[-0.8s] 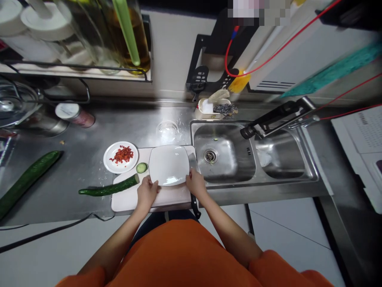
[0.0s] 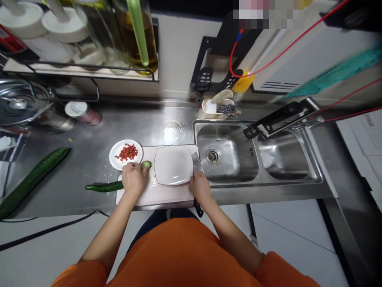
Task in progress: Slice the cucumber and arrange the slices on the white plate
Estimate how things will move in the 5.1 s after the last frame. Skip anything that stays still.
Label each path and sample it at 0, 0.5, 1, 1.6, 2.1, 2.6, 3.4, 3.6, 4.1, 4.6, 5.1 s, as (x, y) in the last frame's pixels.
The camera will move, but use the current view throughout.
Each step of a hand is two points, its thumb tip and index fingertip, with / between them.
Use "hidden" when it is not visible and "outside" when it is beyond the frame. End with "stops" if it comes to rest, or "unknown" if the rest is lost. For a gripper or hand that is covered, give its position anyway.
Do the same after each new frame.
thin cucumber slice: hidden hidden (147, 164) (171, 163) (173, 154) (172, 150) stops
thin cucumber slice: hidden hidden hidden hidden (176, 163) (176, 158) stops
left hand: (145, 168)/(141, 167) (145, 167)/(140, 168) (146, 166)/(144, 168) (170, 163)/(168, 163) (172, 155)/(169, 152) (168, 152)/(170, 152) (169, 157)/(174, 151) (169, 157)/(173, 151) (168, 156)/(172, 150) (143, 166)/(140, 165) (143, 168)/(139, 167)
right hand: (194, 177)/(193, 173) (190, 179)/(188, 173) (182, 176)/(178, 171) (175, 163)/(174, 164) (178, 161)/(177, 161) (179, 156)/(176, 157) (175, 167)/(172, 159) (175, 167)/(173, 159) (175, 167)/(173, 159) (179, 176)/(175, 171) (177, 180)/(174, 175)

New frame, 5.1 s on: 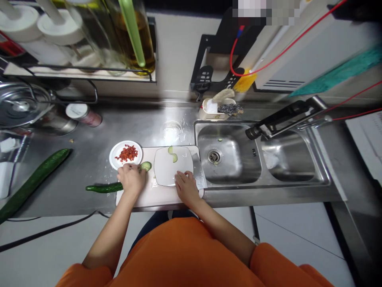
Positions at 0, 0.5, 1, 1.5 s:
thin cucumber slice: hidden (146, 166) (166, 169) (173, 168)
left hand: (143, 169)/(139, 168) (143, 168)/(142, 169) (165, 169)/(161, 169) (171, 166)/(169, 165)
right hand: (177, 182)/(174, 176) (175, 181)/(171, 177) (170, 167)/(167, 164) (176, 167)/(175, 167)

